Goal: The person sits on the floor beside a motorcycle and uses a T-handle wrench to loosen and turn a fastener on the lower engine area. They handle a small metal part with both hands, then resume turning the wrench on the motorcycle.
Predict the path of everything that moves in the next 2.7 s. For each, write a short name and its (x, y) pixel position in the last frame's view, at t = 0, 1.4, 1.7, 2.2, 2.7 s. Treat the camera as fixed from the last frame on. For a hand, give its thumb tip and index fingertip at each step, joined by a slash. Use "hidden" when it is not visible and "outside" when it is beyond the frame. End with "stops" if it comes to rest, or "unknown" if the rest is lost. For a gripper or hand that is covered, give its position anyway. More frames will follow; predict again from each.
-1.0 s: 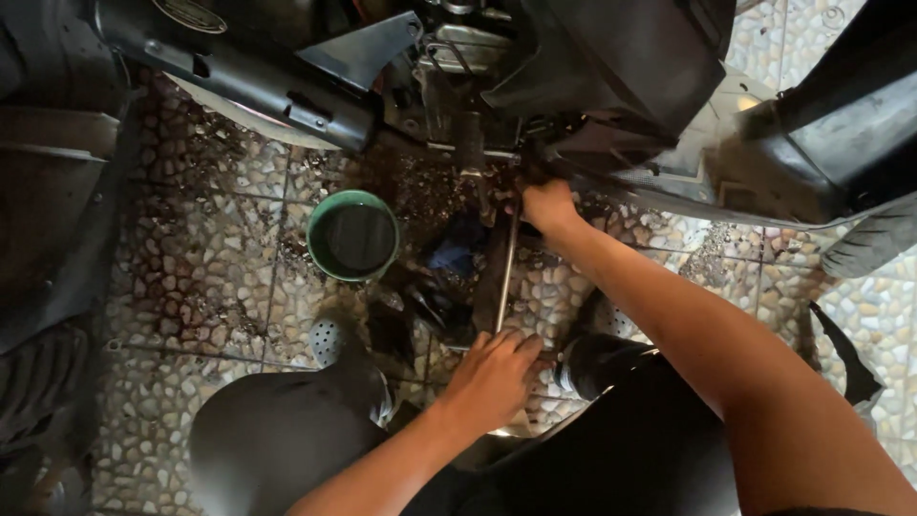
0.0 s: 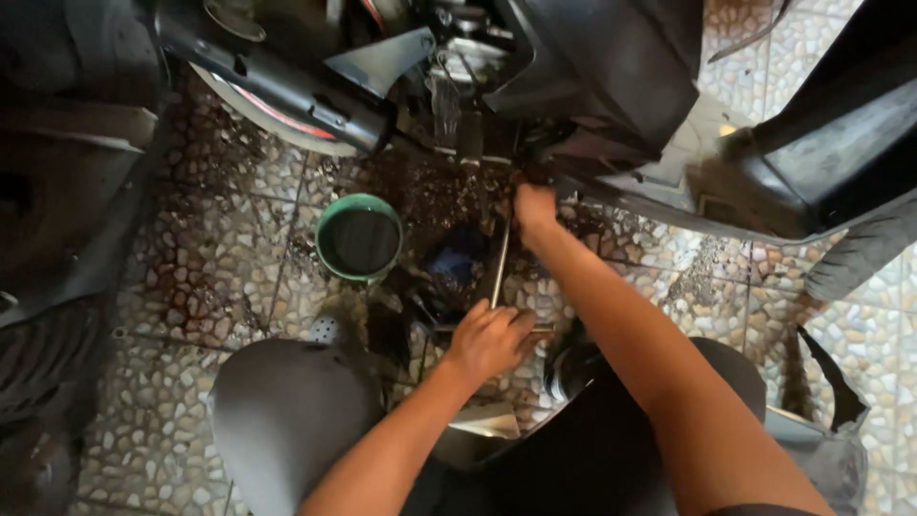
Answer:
metal T-handle wrench: (500, 269) (500, 285) (504, 291) stops
left hand: (539, 335)/(529, 322) (549, 372)/(555, 339) (466, 349)/(445, 293) (499, 351)/(476, 282) (509, 352)/(493, 286)
right hand: (515, 174)/(509, 189) (508, 205)/(508, 209) (512, 206)/(516, 211) (513, 202)/(510, 210) (510, 209)/(505, 213)

